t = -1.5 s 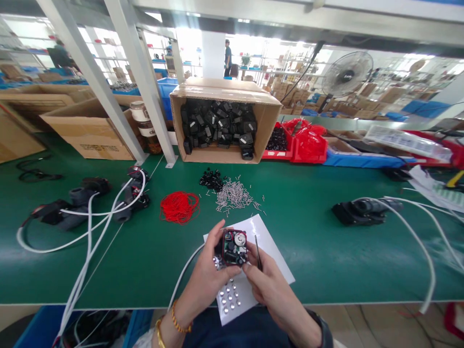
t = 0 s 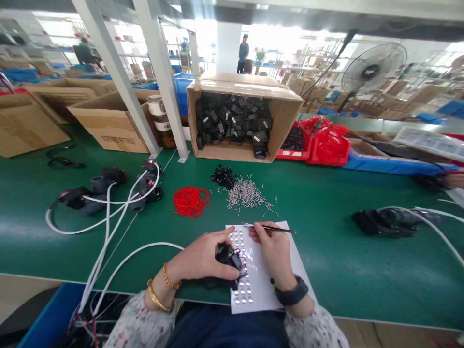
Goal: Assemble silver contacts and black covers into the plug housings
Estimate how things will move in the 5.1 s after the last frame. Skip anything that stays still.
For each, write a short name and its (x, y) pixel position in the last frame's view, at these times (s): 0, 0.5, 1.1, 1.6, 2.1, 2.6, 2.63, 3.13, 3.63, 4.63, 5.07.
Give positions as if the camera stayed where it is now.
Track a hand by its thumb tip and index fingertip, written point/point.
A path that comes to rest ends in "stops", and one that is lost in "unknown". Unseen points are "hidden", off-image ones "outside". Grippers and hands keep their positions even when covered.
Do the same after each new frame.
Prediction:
black plug housing with white cable: (228, 261) (229, 264) (224, 237) (231, 237) (232, 236) (231, 236) (231, 236) (231, 235) (232, 235) hidden hidden
metal tweezers: (270, 228) (269, 229) (274, 229) (278, 237) (273, 237) (274, 235) (274, 235) (273, 235) (274, 234) (302, 192) (309, 181)
black plastic cover: (260, 150) (260, 150) (260, 150) (260, 150) (260, 150) (260, 150) (260, 150) (260, 150) (260, 150) (259, 144) (288, 177)
left hand: (237, 280)/(235, 256) (237, 279)/(234, 256) (235, 258)/(223, 220) (242, 254)/(226, 221) (241, 253)/(227, 220) (241, 254)/(227, 220) (241, 253)/(227, 220) (241, 252)/(226, 219) (238, 248)/(228, 227) unknown
right hand: (254, 221)/(254, 226) (252, 223)/(253, 230) (257, 225)/(260, 226) (270, 231)/(270, 235) (261, 232)/(262, 236) (258, 230)/(260, 235) (258, 229)/(259, 234) (258, 229)/(258, 233) (256, 228)/(257, 231) (255, 153)/(256, 149) (299, 172)/(297, 184)

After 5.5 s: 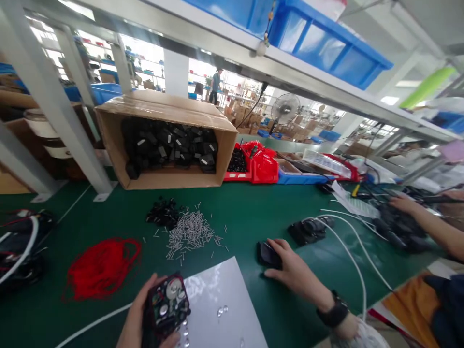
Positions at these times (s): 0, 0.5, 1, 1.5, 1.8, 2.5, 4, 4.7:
black plug housing with white cable: hidden (210, 346) outside outside outside (198, 343) stops
metal tweezers: hidden hidden hidden (214, 331) (211, 334) hidden (238, 238) (231, 270)
black plastic cover: (269, 255) (237, 310) (210, 330) (184, 336) (181, 335) outside hidden (200, 346)
right hand: (270, 262)/(269, 239) (239, 278)/(223, 276) (209, 322)/(207, 284) outside/(186, 323) outside/(182, 321) (230, 334)/(210, 322) (231, 250)/(227, 247) (217, 290)/(218, 290)

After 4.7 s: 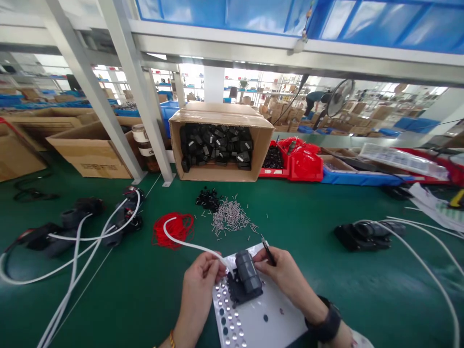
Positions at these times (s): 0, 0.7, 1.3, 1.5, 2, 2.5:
metal tweezers: (268, 250) (268, 271) (275, 214) (273, 213) (287, 283) (284, 314)
left hand: (222, 258)/(221, 257) (228, 272)/(233, 276) (224, 274)/(237, 278) (220, 272)/(232, 267) (218, 239)/(221, 244) (224, 307)/(229, 311)
right hand: (255, 263)/(255, 264) (264, 271)/(251, 272) (275, 219)/(272, 216) (273, 218)/(272, 220) (273, 282)/(270, 290) (272, 302)/(267, 308)

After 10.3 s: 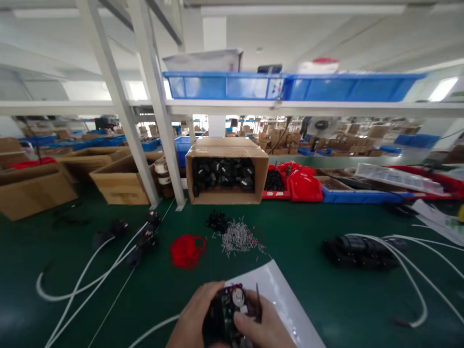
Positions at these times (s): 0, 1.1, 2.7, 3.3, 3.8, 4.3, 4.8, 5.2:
black plug housing with white cable: (226, 311) (232, 302) (221, 310) (224, 310) (226, 313) (229, 309) (224, 314) (233, 320)
metal tweezers: (258, 304) (260, 311) hidden hidden hidden hidden (269, 271) (259, 318)
left hand: outside/(223, 288) (247, 333)/(235, 283) (229, 328)/(221, 294) (230, 329)/(223, 290) (237, 341)/(226, 295) (238, 344)/(229, 297) (239, 334)/(229, 292) (240, 346)/(233, 293)
right hand: (232, 319)/(228, 297) (248, 300)/(239, 290) unknown

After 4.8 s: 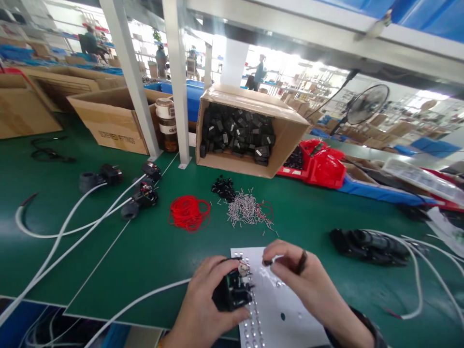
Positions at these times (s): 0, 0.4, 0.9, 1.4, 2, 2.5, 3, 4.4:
black plug housing with white cable: (233, 288) (242, 294) (244, 299) (240, 281) (238, 279) stops
metal tweezers: (302, 262) (276, 302) (271, 293) (302, 288) (292, 286) (291, 287) (288, 281) (311, 325)
left hand: (248, 310)/(241, 267) (242, 312)/(244, 268) (247, 313)/(248, 272) (247, 294)/(243, 265) (243, 286)/(239, 262) (241, 287)/(239, 262) (242, 291)/(238, 264) (241, 286)/(237, 261)
right hand: (266, 255)/(263, 258) (258, 295)/(247, 298) (255, 307)/(261, 297) (297, 286)/(287, 280) (292, 286)/(284, 286) (299, 292)/(285, 290) (283, 281)/(282, 285) (316, 326)/(295, 311)

